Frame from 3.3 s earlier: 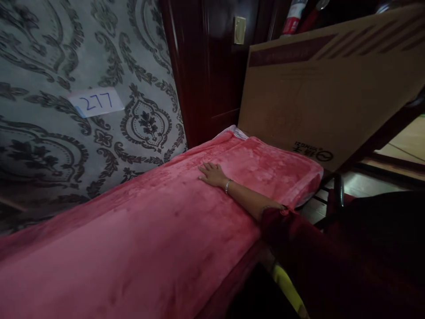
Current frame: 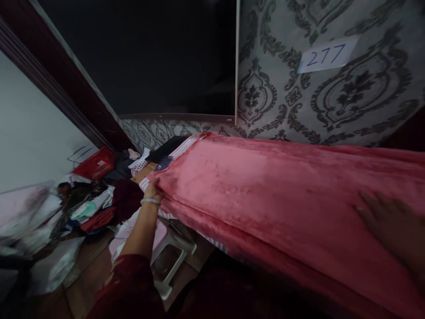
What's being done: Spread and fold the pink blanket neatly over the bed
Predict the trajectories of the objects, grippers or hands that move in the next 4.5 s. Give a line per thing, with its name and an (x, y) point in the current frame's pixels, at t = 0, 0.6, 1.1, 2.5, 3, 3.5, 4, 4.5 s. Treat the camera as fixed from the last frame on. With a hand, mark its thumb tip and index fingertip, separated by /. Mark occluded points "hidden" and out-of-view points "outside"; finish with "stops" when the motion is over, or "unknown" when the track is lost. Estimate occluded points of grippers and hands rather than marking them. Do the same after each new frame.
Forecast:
pink fleece blanket: (312, 204) (351, 211) (370, 220) (401, 241) (398, 237) (400, 231) (379, 235) (386, 235)
left hand: (162, 177)/(159, 175) (269, 219)/(276, 219) (263, 223)/(280, 215) (293, 246)/(312, 245) (301, 255)/(320, 247) (255, 180)/(261, 171) (246, 176)/(247, 166) (244, 168)/(247, 162)

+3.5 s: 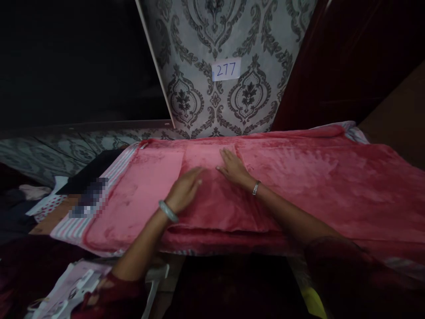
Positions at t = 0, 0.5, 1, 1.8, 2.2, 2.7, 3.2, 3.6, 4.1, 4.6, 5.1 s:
pink fleece blanket: (289, 184) (283, 189) (284, 187) (282, 191) (288, 191) (288, 189) (293, 187) (294, 188) (287, 188) (281, 189) (286, 188)
left hand: (201, 181)/(205, 170) (196, 179)/(196, 169) (192, 171)/(194, 165) (198, 162)/(198, 155) (199, 161)/(200, 155) (199, 205)/(198, 187) (201, 208)/(201, 189) (206, 222)/(209, 200) (211, 229)/(221, 213) (187, 179)/(191, 168) (203, 183)/(199, 170)
right hand: (217, 167)/(218, 151) (202, 181)/(203, 167) (220, 169)/(222, 160) (221, 155)/(227, 148) (225, 162)/(229, 154) (198, 205)/(198, 186) (241, 202)/(241, 185) (250, 191)/(247, 178) (254, 192)/(244, 185) (200, 174)/(197, 161) (213, 177)/(219, 165)

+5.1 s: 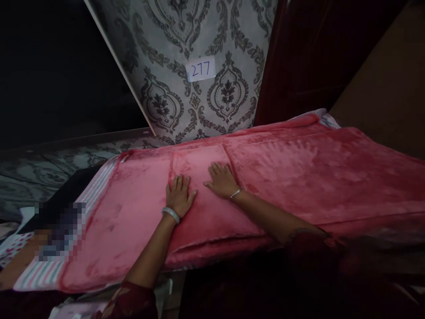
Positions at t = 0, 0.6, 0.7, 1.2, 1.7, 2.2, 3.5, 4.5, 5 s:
pink fleece blanket: (276, 182) (268, 180) (267, 181) (268, 182) (279, 186) (279, 185) (246, 188) (188, 187) (202, 188)
left hand: (194, 190)/(187, 177) (179, 166)/(178, 157) (182, 163)/(181, 155) (191, 166)/(186, 159) (193, 164)/(188, 157) (186, 193)/(189, 180) (174, 233)/(173, 222) (76, 245)/(72, 235) (74, 266)/(75, 262)
right hand: (203, 182)/(207, 168) (192, 164)/(186, 155) (187, 162)/(181, 154) (210, 154)/(215, 147) (217, 165)/(221, 155) (194, 224)/(195, 199) (172, 174)/(161, 177) (122, 124)/(117, 127) (116, 181)/(110, 181)

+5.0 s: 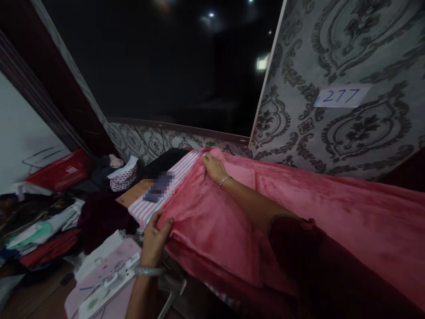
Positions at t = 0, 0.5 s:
pink fleece blanket: (299, 222) (319, 230)
left hand: (174, 218)/(168, 213) (224, 244)/(224, 220)
right hand: (206, 166)/(201, 164) (254, 168)/(252, 163)

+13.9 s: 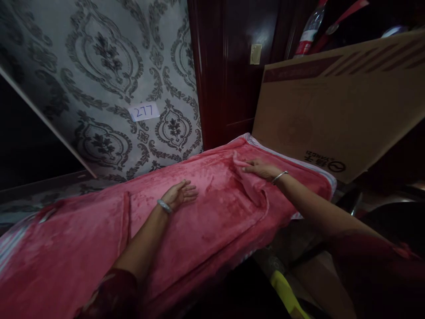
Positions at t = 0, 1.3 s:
pink fleece blanket: (159, 226) (153, 245)
left hand: (187, 180)/(190, 183) (170, 179)/(164, 180)
right hand: (235, 174)/(232, 172) (192, 260)/(181, 249)

